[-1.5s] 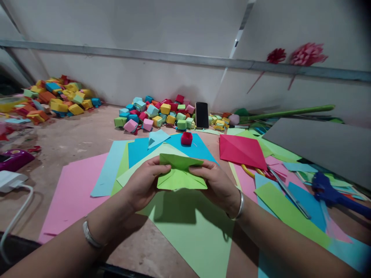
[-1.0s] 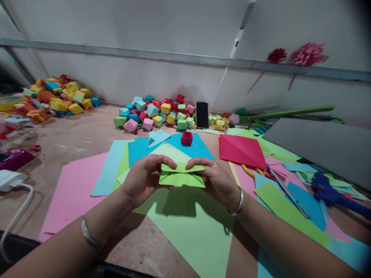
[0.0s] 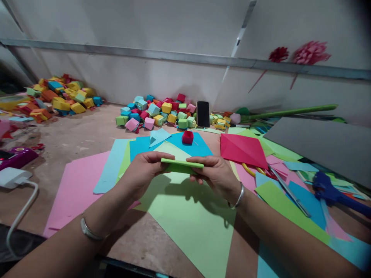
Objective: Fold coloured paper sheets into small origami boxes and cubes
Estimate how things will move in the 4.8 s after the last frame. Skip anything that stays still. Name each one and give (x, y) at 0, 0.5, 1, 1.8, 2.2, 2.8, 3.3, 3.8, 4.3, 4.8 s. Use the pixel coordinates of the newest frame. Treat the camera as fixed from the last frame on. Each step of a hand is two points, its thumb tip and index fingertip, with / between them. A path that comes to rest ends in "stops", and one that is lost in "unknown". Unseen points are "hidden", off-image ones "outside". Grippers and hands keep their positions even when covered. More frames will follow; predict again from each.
lime green origami paper: (182, 165) (181, 166) (181, 167) (174, 163) (182, 159) (184, 165) (183, 174) (185, 188) (186, 188) (190, 188)
left hand: (172, 164)/(174, 159) (175, 165)/(171, 155) (176, 165)/(174, 152) (177, 161)/(172, 157) (173, 159)/(172, 154) (171, 164)/(176, 161) (174, 173)/(178, 172) (178, 185)/(178, 185) (177, 184)/(179, 191) (174, 185)/(177, 193)
right hand: (191, 167)/(186, 161) (196, 170)/(187, 166) (184, 174)/(185, 173) (185, 169)/(186, 160) (192, 163)/(195, 163) (196, 161)/(194, 165) (191, 172)/(187, 171) (192, 185)/(189, 185) (192, 185)/(192, 185) (202, 192)/(200, 196)

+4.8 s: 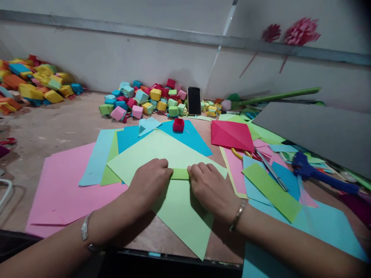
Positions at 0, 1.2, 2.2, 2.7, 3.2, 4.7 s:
lime green origami paper: (180, 174) (168, 172) (171, 177) (178, 185) (173, 199) (179, 180)
left hand: (164, 172)/(168, 179) (157, 185)/(166, 176) (158, 185)/(164, 184) (168, 184)/(169, 187) (164, 195)/(165, 199) (171, 187)/(176, 168)
right hand: (192, 177)/(190, 181) (178, 192)/(174, 188) unknown

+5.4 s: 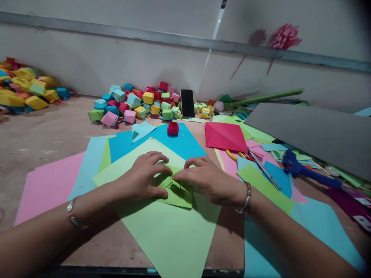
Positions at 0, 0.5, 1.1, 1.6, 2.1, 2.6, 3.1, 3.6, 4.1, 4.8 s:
lime green origami paper: (176, 189) (179, 187) (177, 190) (178, 184) (177, 180) (175, 179) (174, 180) (180, 182) (181, 192) (179, 199)
left hand: (168, 197)/(171, 176) (168, 197)/(166, 181) (162, 184)/(164, 185) (164, 197)/(165, 198) (171, 187)/(163, 187) (170, 186)/(161, 179) (150, 186)/(138, 177) (166, 190)/(167, 188) (174, 205)/(167, 206) (172, 193)/(171, 193)
right hand: (198, 184)/(175, 181) (206, 185)/(206, 194) (197, 189)/(202, 195) (200, 199)/(198, 203) (181, 191)/(192, 186) (178, 190)/(190, 182) (197, 193)/(204, 185) (197, 201)/(192, 182) (184, 183)/(186, 176) (187, 190)/(186, 191)

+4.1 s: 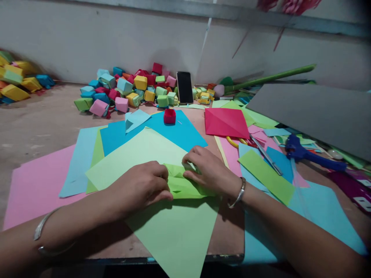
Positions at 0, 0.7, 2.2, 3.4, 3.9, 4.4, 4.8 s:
lime green origami paper: (180, 182) (179, 189) (174, 178) (174, 145) (175, 151) (171, 155) (172, 158)
left hand: (173, 196)/(167, 197) (171, 184)/(170, 183) (137, 167)/(145, 170) (177, 133)/(177, 130) (179, 137)/(175, 133) (174, 142)/(176, 137) (174, 142)/(178, 139)
right hand: (184, 173)/(185, 166) (187, 180)/(186, 181) (212, 179)/(206, 185) (187, 136)/(190, 137) (182, 140)/(186, 143) (181, 142)/(181, 144) (181, 143)/(179, 142)

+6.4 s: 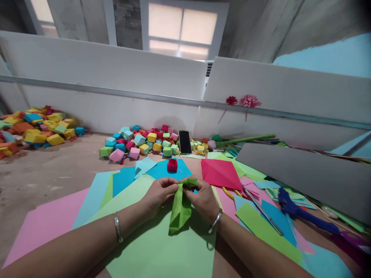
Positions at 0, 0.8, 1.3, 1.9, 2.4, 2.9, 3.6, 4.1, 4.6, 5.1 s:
lime green origami paper: (181, 205) (185, 206) (182, 209) (179, 210) (179, 214) (179, 217) (174, 212) (178, 180) (178, 178) (176, 183)
left hand: (182, 186)/(178, 185) (180, 183)/(177, 187) (183, 196)/(186, 189) (180, 188)/(184, 186) (177, 194)/(182, 193) (179, 197)/(179, 198) (179, 181)/(193, 202) (174, 183)/(183, 184) (180, 188)/(179, 181) (172, 191)/(175, 183)
right hand: (183, 187)/(180, 187) (190, 187)/(189, 187) (189, 192)/(186, 192) (188, 191)/(179, 192) (185, 192)/(187, 195) (183, 194)/(185, 200) (189, 196)/(188, 201) (194, 186)/(193, 193) (180, 190)/(182, 190) (186, 193)/(185, 191)

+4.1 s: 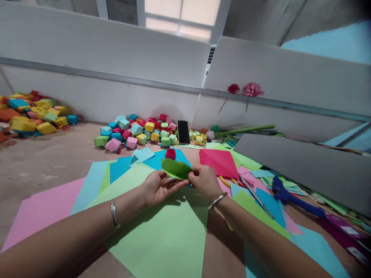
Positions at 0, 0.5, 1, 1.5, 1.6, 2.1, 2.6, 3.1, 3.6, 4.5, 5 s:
lime green origami paper: (177, 169) (176, 167) (174, 172) (179, 177) (182, 181) (177, 171) (176, 178) (176, 178) (185, 173) (182, 176) (186, 173)
left hand: (172, 172)/(181, 173) (178, 177)/(177, 170) (170, 179)/(174, 171) (173, 184)/(182, 175) (175, 187)/(185, 177) (171, 174)/(177, 168) (176, 181)/(182, 176) (170, 176)/(177, 175) (179, 177)/(176, 174) (176, 181)/(177, 177) (174, 173)/(179, 169)
right hand: (192, 175)/(191, 182) (178, 178)/(180, 179) (185, 181)/(183, 179) (182, 180)/(180, 177) (184, 181)/(182, 175) (177, 182)/(180, 179) (181, 180)/(185, 179) (178, 181)/(181, 178) (187, 172)/(187, 172) (183, 177)/(179, 178) (185, 171)/(183, 169)

